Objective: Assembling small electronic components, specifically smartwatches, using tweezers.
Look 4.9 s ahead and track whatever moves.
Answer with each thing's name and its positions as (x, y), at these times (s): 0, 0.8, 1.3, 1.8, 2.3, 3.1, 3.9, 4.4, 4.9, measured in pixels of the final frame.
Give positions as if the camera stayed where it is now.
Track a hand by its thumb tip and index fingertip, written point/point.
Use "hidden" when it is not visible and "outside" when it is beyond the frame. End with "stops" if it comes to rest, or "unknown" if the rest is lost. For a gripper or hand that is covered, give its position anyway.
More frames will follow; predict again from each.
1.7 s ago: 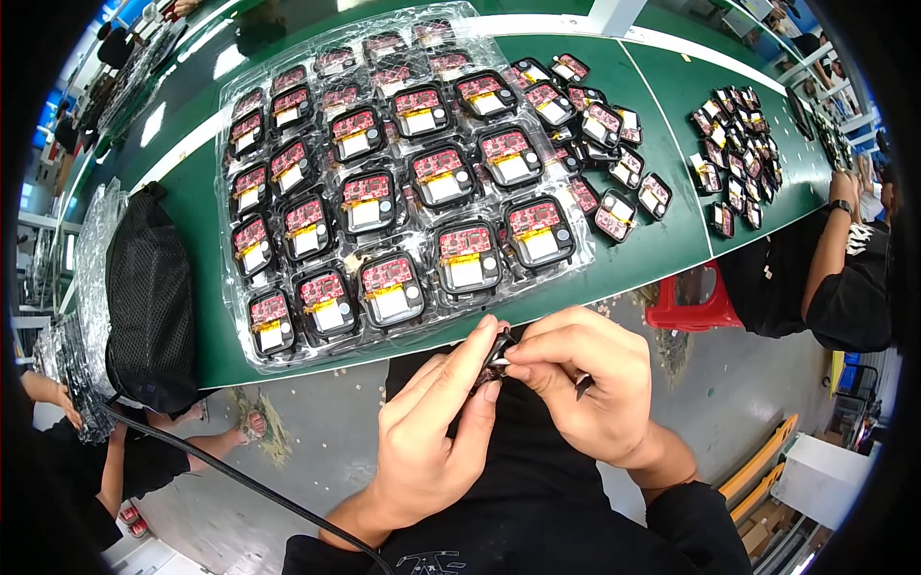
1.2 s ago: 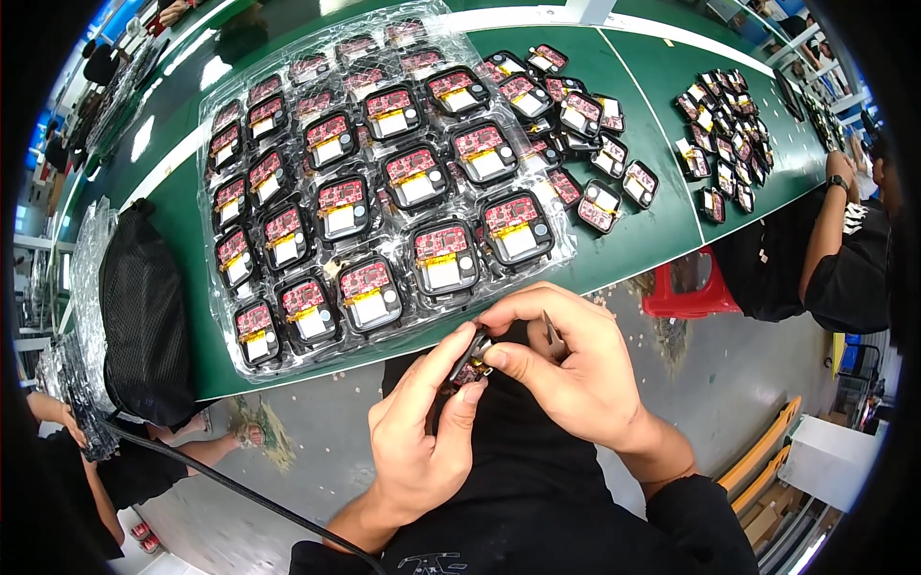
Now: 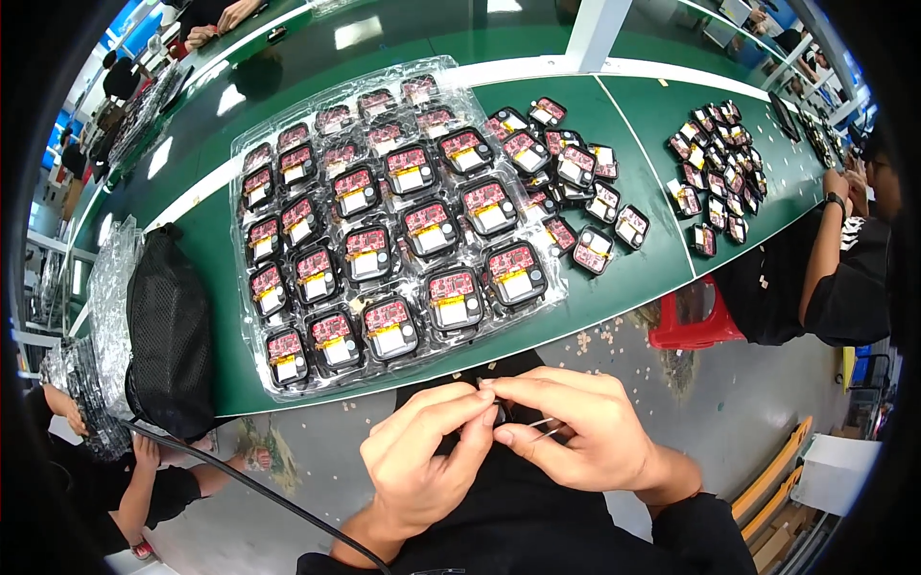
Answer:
metal tweezers: (544, 427) (474, 49) (646, 80) (682, 132) (686, 124) (715, 231) (557, 394) (549, 402) (541, 401)
black smartwatch case with red circuit board: (497, 410) (466, 90) (541, 109) stops
black smartwatch case with red circuit board: hidden hidden hidden (674, 150) (649, 145) (655, 240) (509, 428) (508, 428) (473, 398)
left hand: (490, 405)/(482, 390) (524, 475)/(517, 435) (511, 461)/(518, 435) (510, 454)/(516, 427) (518, 453)/(527, 424) (524, 451)/(534, 424) (501, 433)/(504, 392) (500, 432)/(499, 409) (469, 413)/(455, 367)
right hand: (503, 435)/(490, 384) (478, 65)/(467, 56) (641, 90)/(645, 77) (669, 169)/(681, 134) (655, 142)/(649, 141) (663, 244)/(662, 208) (513, 427)/(514, 402) (512, 430)/(515, 406) (548, 414)/(534, 375)

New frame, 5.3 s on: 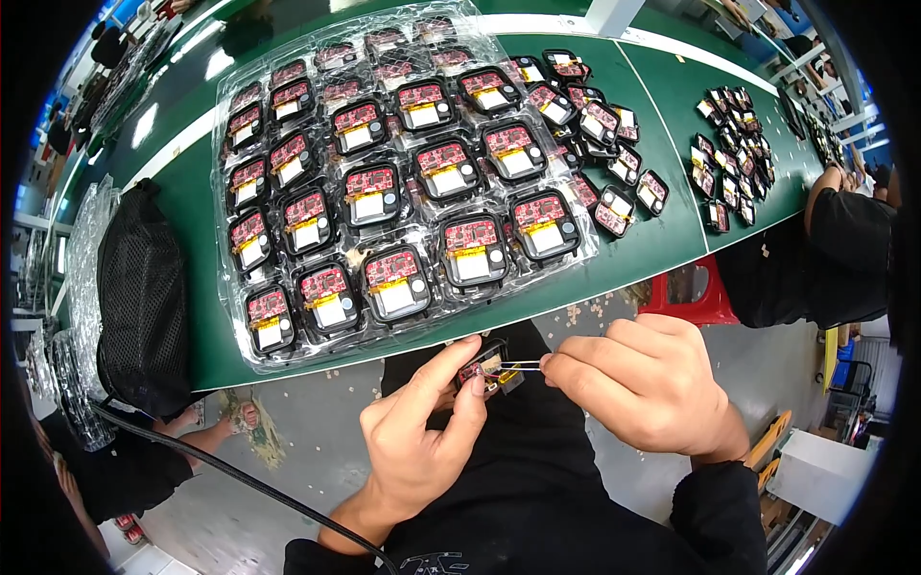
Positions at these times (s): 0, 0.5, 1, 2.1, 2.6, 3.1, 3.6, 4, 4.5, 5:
metal tweezers: (530, 365) (523, 357) (526, 362) (570, 347) (561, 394) (541, 384) (527, 386) (534, 373) (667, 99) (703, 141)
black smartwatch case with red circuit board: (485, 368) (484, 369) (486, 375) (469, 372) (472, 382) (478, 375) (475, 375) (503, 383) (642, 111) (600, 134)
left hand: (477, 384)/(466, 337) (477, 383)/(467, 336) (480, 388)/(470, 341) (468, 382)/(455, 341) (475, 383)/(454, 357) (478, 389)/(463, 357) (474, 390)/(459, 359) (489, 401)/(488, 378) (562, 446)/(556, 381) (547, 431)/(547, 375)
right hand: (579, 383)/(566, 359) (574, 373)/(561, 342) (578, 374)/(564, 353) (568, 372)/(576, 347) (521, 409)/(511, 380) (526, 383)/(518, 360) (505, 382)/(501, 362) (510, 383)/(514, 366) (644, 120)/(656, 108) (696, 154)/(701, 141)

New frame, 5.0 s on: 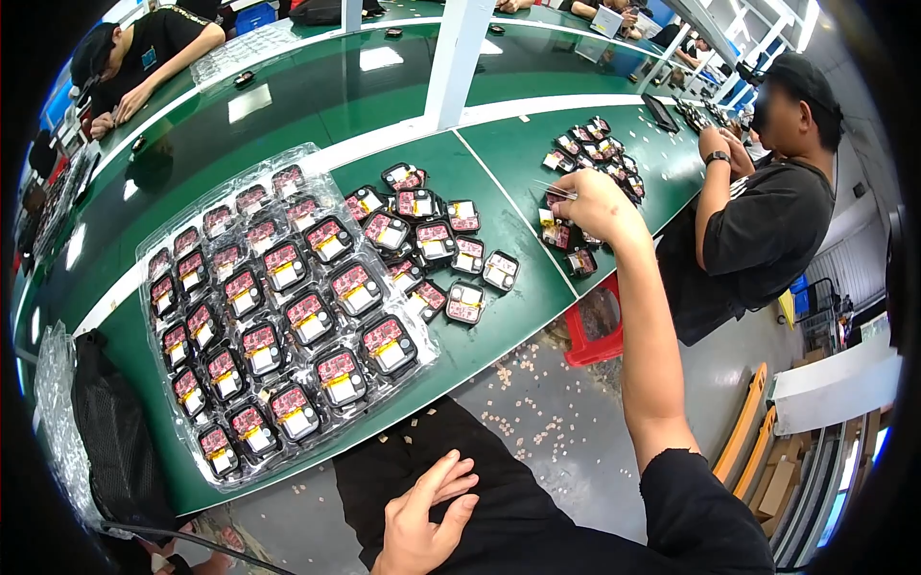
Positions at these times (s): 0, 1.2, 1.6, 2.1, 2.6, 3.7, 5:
metal tweezers: (558, 191) (450, 423) (441, 418) (424, 421) (430, 422) (419, 428) (414, 444)
black smartwatch case with red circuit board: (558, 200) (413, 454) (414, 453) (420, 446) (420, 443) (363, 461) (377, 461)
left hand: (472, 494)/(454, 450) (409, 465)/(389, 426) (416, 465)/(396, 432) (424, 462)/(402, 434) (414, 463)/(402, 436) (376, 467)/(313, 424) (384, 477)/(362, 429)
right hand: (553, 207)/(557, 191) (431, 447)/(409, 418) (427, 444)/(417, 427) (419, 444)/(412, 432) (414, 445)/(402, 433) (419, 450)/(404, 414) (444, 449)/(436, 433)

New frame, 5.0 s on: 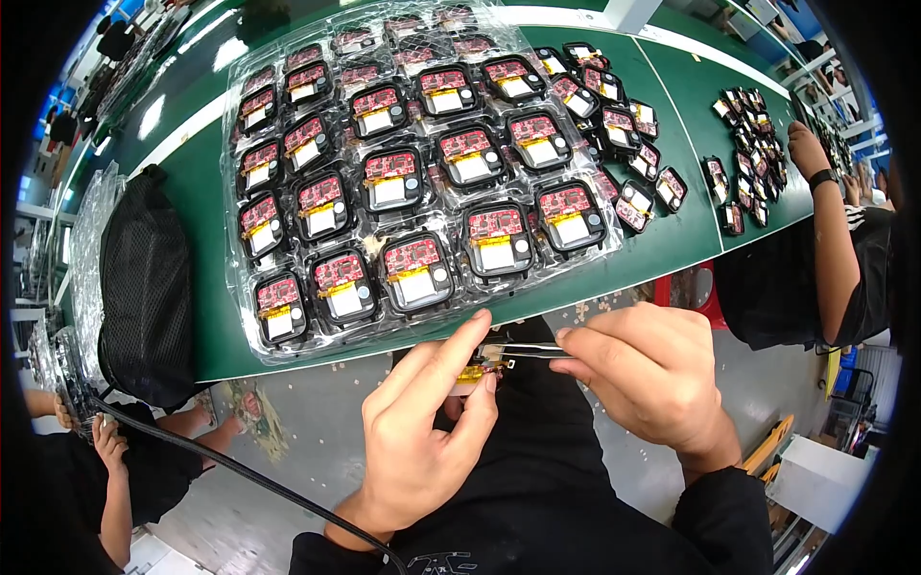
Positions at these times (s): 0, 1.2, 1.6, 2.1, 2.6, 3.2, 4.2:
metal tweezers: (538, 351) (538, 368) (530, 362) (524, 359) (521, 358) (522, 359) (518, 414)
black smartwatch case with red circuit board: (479, 362) (485, 368) (480, 366) (480, 368) (477, 366) (476, 366) (496, 398)
left hand: (477, 384)/(476, 317) (479, 387)/(489, 327) (473, 390)/(477, 329) (477, 389)/(479, 330) (478, 382)/(474, 321) (474, 382)/(470, 322) (508, 403)/(489, 340)
right hand: (568, 367)/(575, 344) (605, 382)/(593, 353) (591, 377)/(584, 354) (590, 380)/(577, 355) (583, 373)/(571, 346) (580, 373)/(571, 351) (519, 409)/(498, 372)

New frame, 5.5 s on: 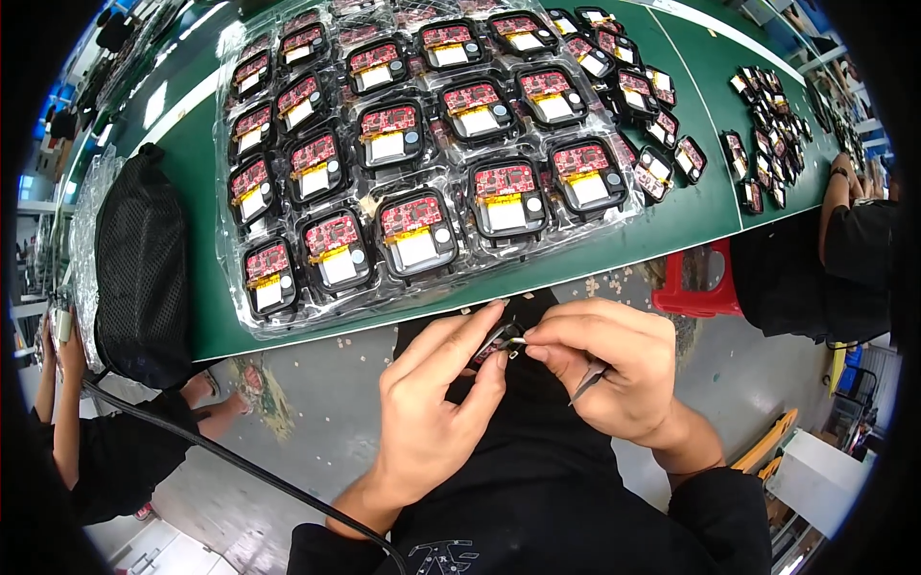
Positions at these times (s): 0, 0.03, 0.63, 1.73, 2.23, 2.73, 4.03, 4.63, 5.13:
metal tweezers: (589, 381) (587, 381) (575, 356) (560, 434) (606, 430) (704, 33) (642, 441) (625, 488) (599, 474)
black smartwatch case with red circuit board: (498, 345) (498, 345) (493, 337) (510, 388) (519, 401) (616, 39) stops
left hand: (498, 357)/(497, 301) (498, 356)/(497, 300) (492, 354)/(492, 302) (512, 388)/(497, 367) (517, 437)/(470, 361) (550, 414)/(547, 361) (551, 419)/(528, 346) (522, 446)/(517, 360) (529, 396)/(518, 350)
right hand: (532, 347)/(538, 330) (533, 347)/(539, 330) (527, 350)/(521, 328) (524, 403)/(521, 364) (555, 383)/(548, 349) (712, 46)/(709, 41) (574, 426)/(590, 368) (562, 436)/(612, 413) (573, 411)/(575, 387)

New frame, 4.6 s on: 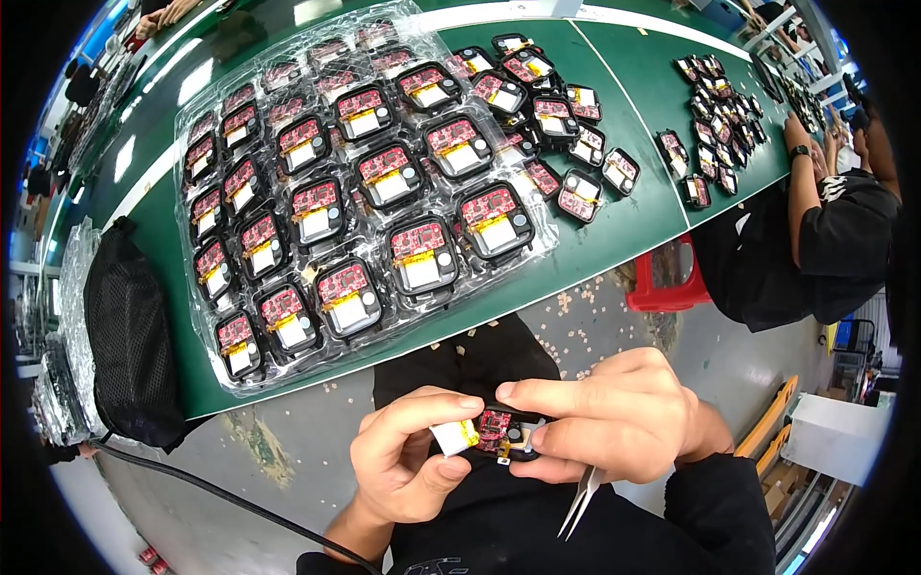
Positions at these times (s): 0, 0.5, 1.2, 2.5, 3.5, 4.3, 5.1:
metal tweezers: (581, 500) (555, 490) (573, 479) (492, 391) (539, 352) (514, 338) (496, 358)
black smartwatch case with red circuit board: (507, 433) (497, 418) (498, 435) (463, 372) (480, 382) (456, 365) (443, 360)
left hand: (471, 471)/(460, 395) (482, 425)/(465, 385) (484, 453)/(457, 418) (465, 392)/(454, 340) (480, 407)/(477, 355) (458, 388)/(447, 338) (443, 385)/(424, 334)
right hand: (515, 458)/(556, 433) (524, 434)/(518, 413) (525, 466)/(498, 415) (494, 384)/(496, 363) (487, 371)/(488, 347) (497, 374)/(489, 316) (533, 369)/(528, 344)

